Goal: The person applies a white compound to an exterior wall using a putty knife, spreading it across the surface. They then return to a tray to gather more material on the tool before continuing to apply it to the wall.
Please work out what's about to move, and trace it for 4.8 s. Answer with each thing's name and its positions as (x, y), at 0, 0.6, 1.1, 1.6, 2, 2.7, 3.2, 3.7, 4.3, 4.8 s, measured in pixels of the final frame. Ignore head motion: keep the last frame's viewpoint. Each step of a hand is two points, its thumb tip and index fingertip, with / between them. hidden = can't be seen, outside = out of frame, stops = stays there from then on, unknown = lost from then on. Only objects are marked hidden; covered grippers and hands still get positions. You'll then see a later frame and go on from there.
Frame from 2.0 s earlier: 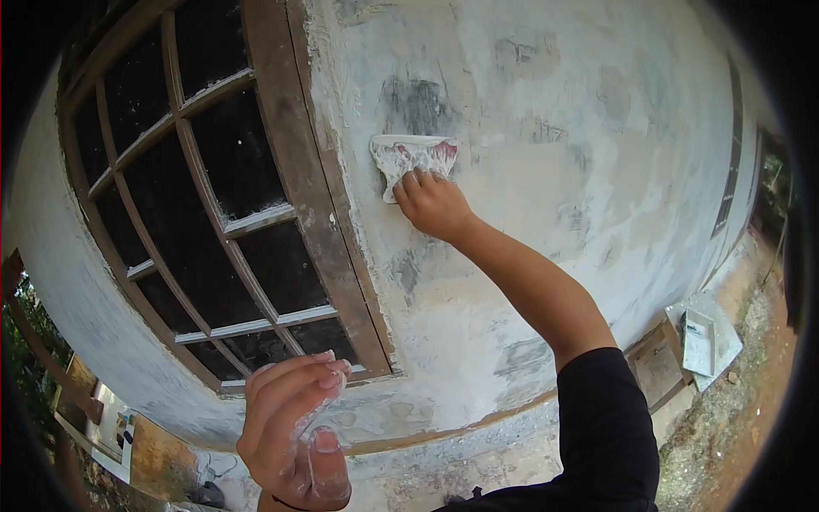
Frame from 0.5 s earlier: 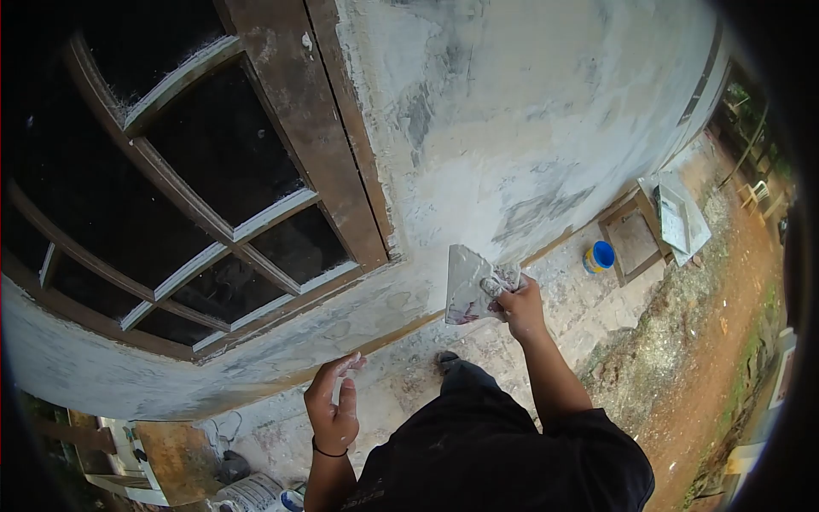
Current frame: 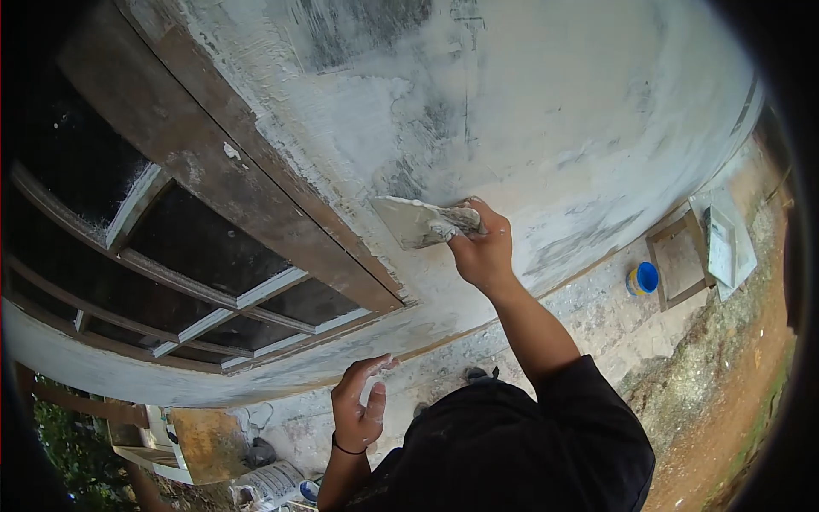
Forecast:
wide red putty knife coated in white compound: (422, 223) (483, 200) (420, 228) (368, 298) (434, 239) (550, 321) (698, 344) (767, 342) (786, 264) (774, 221)
left hand: (382, 380)/(384, 358) (363, 368)/(372, 354) (318, 398)/(327, 382) (284, 413)/(290, 399) (316, 408)/(326, 394) (379, 419)/(395, 402) (618, 386)/(627, 368) (766, 330)/(772, 322) (777, 223)/(781, 223) (777, 207)/(777, 206)
right hand: (447, 225)/(447, 216) (501, 222)/(514, 211) (409, 274)/(411, 264) (387, 322)/(387, 311) (453, 253)/(453, 243) (568, 339)/(573, 323) (711, 353)/(709, 343) (774, 350)/(771, 342) unknown

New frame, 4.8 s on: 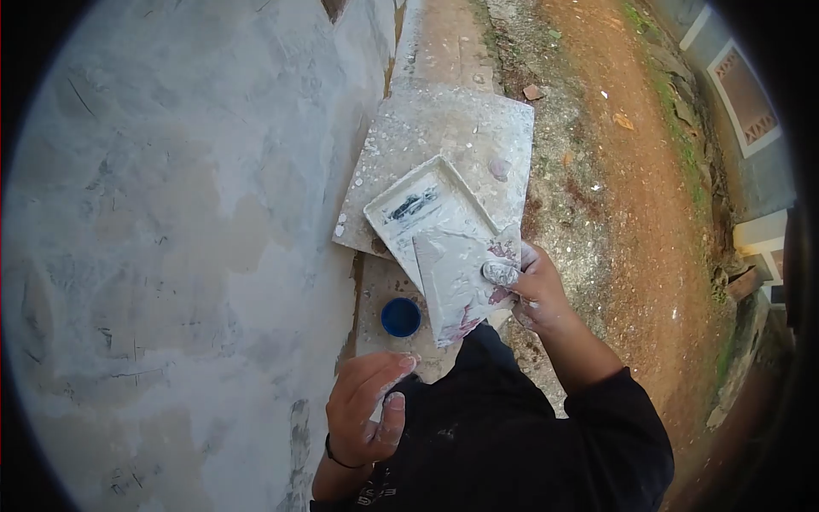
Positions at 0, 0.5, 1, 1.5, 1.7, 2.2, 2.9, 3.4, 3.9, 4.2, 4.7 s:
wide red putty knife coated in white compound: (463, 280) (453, 209) (435, 185) (406, 215) (414, 209) (410, 215) (430, 212) (394, 228) (416, 237) (417, 249) (330, 441)
left hand: (393, 393)/(400, 361) (406, 214)/(407, 196) (400, 206)/(398, 191) (401, 195)/(399, 182) (381, 163)/(381, 153) (395, 178)/(385, 149) (390, 229)/(385, 213) (394, 234)/(386, 216) (404, 274)/(397, 256) (401, 314)/(391, 288) outside
right hand: (488, 273)/(481, 252) (465, 207)/(465, 203) (442, 189)/(439, 186) (410, 226)/(411, 226) (424, 212)/(420, 210) (414, 227)/(415, 226) (431, 227)/(431, 224) (398, 234)/(399, 230) (426, 227)/(420, 228) (436, 233)/(421, 234) (351, 432)/(325, 416)

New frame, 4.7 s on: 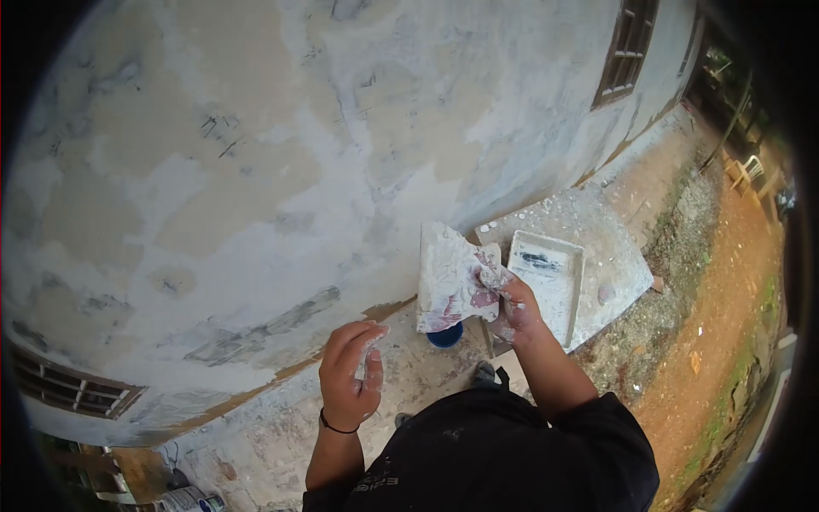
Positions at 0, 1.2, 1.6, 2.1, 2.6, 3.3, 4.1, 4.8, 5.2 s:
wide red putty knife coated in white compound: (456, 278) (236, 399) (182, 391) (115, 396) (79, 438) (74, 435) (72, 441) (61, 427) (55, 414)
left hand: (373, 351)/(382, 332) (213, 482)/(211, 473) (154, 440)/(152, 431) (105, 435)/(99, 425) (90, 480)/(82, 473) (83, 470)/(77, 464) (72, 458)/(70, 454) (66, 451)/(64, 448) (66, 450)/(64, 448)
right hand: (489, 278)/(471, 261) (240, 390)/(233, 390) (183, 381)/(180, 378) (112, 388)/(113, 382) (74, 436)/(73, 427) (71, 432)/(71, 429) (71, 441)/(71, 439) (60, 429)/(59, 423) (59, 418)/(57, 415)

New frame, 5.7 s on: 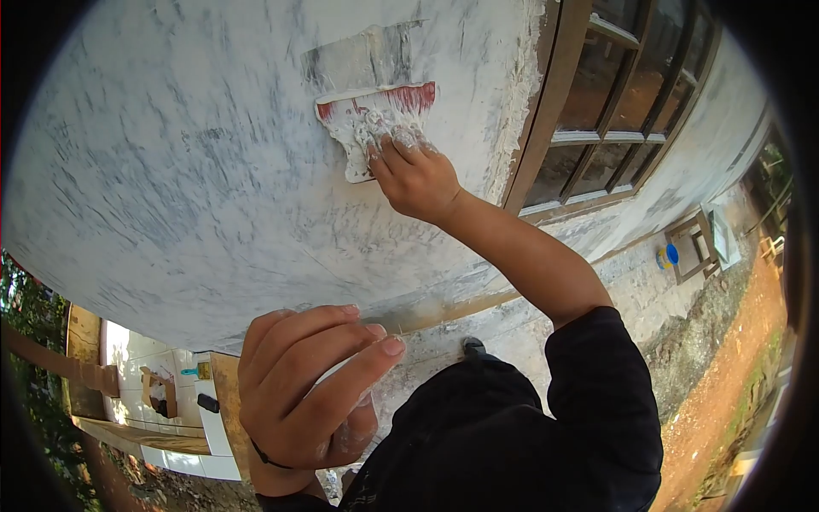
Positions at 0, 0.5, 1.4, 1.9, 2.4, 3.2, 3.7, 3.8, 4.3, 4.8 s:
wide red putty knife coated in white compound: (375, 123) (377, 137) (380, 61) (373, 99) (384, 142) (422, 70) (417, 58) (417, 59) (417, 45) (422, 80)
left hand: (364, 370)/(391, 343) (392, 364)/(441, 329) (339, 235)/(356, 209) (222, 271)/(242, 260) (252, 332)/(270, 307) (275, 236)/(292, 226) (282, 214)/(294, 203) (281, 211)/(295, 200) (271, 209)/(286, 201) (277, 225)/(291, 217)
right hand: (384, 168)/(373, 148) (414, 142)/(399, 133) (403, 111)/(388, 92) (392, 144)/(378, 123) (415, 194)/(398, 164) (422, 117)/(411, 83) (409, 106)/(406, 70) (410, 106)/(408, 72) (404, 99)/(406, 67) (413, 121)/(410, 90)

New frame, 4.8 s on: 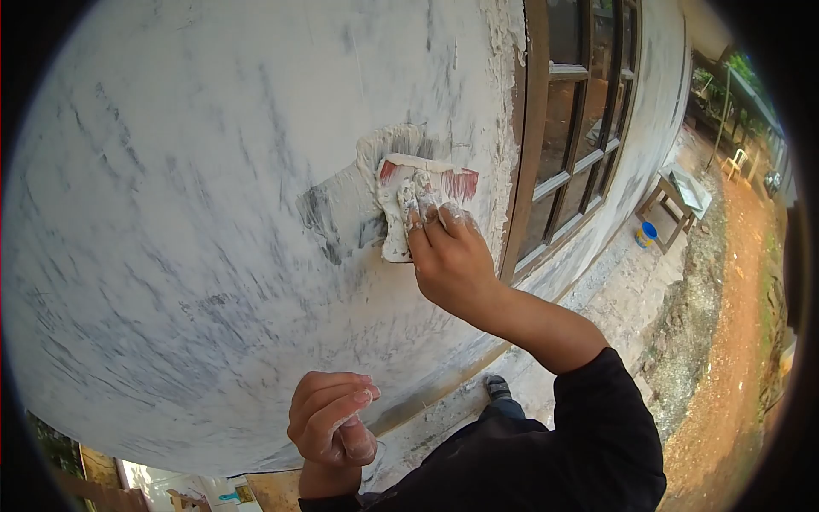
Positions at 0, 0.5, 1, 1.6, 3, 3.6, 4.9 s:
wide red putty knife coated in white compound: (422, 197) (421, 181) (467, 252) (415, 160) (392, 288) (487, 186) (447, 191)
left hand: (351, 408)/(359, 395) (362, 441)/(363, 422) (397, 476)/(404, 455) (389, 472)/(395, 456) (396, 480)/(400, 458) (371, 486)/(379, 466) (411, 499)/(417, 479)
right hand: (423, 243)/(413, 212) (417, 244)/(409, 208) (495, 280)/(478, 261) (423, 215)/(416, 185) (421, 309)/(399, 287) (506, 209)/(503, 184) (483, 207)/(477, 186)

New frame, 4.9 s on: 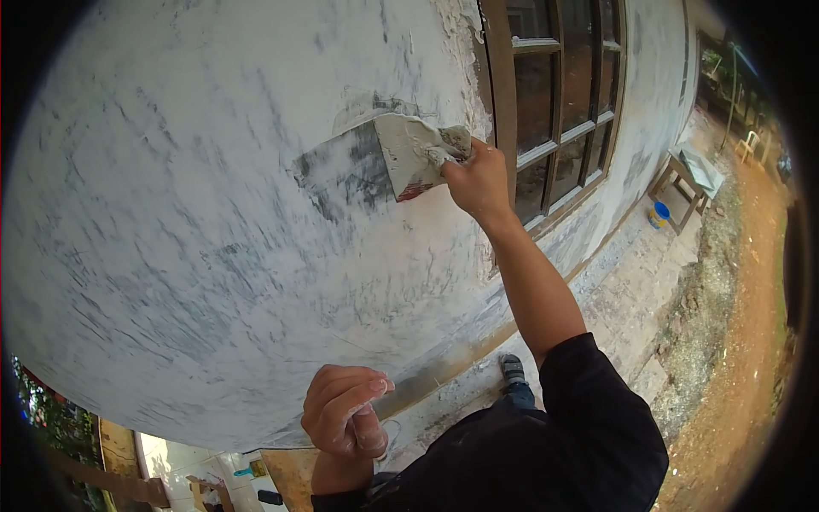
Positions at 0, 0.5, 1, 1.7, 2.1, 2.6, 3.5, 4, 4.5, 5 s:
wide red putty knife coated in white compound: (417, 154) (394, 147) (323, 206) (352, 201) (411, 158) (397, 143) (356, 227) (368, 155) (283, 250) (420, 151)
left hand: (367, 403)/(372, 383) (364, 408)/(374, 393) (369, 434)/(379, 418) (375, 408)/(384, 389) (368, 354)/(374, 328) (288, 317)/(275, 267) (283, 354)/(275, 307) (279, 406)/(254, 355) (271, 417)/(251, 376) (304, 393)/(299, 348)
right hand: (448, 164)/(444, 147) (376, 194)/(379, 179) (341, 247)/(344, 226) (370, 236)/(369, 212) (439, 167)/(435, 145) (387, 193)/(407, 156) (367, 269)/(367, 242) (338, 211)/(348, 193) (303, 280)/(292, 251) (447, 164)/(447, 143)

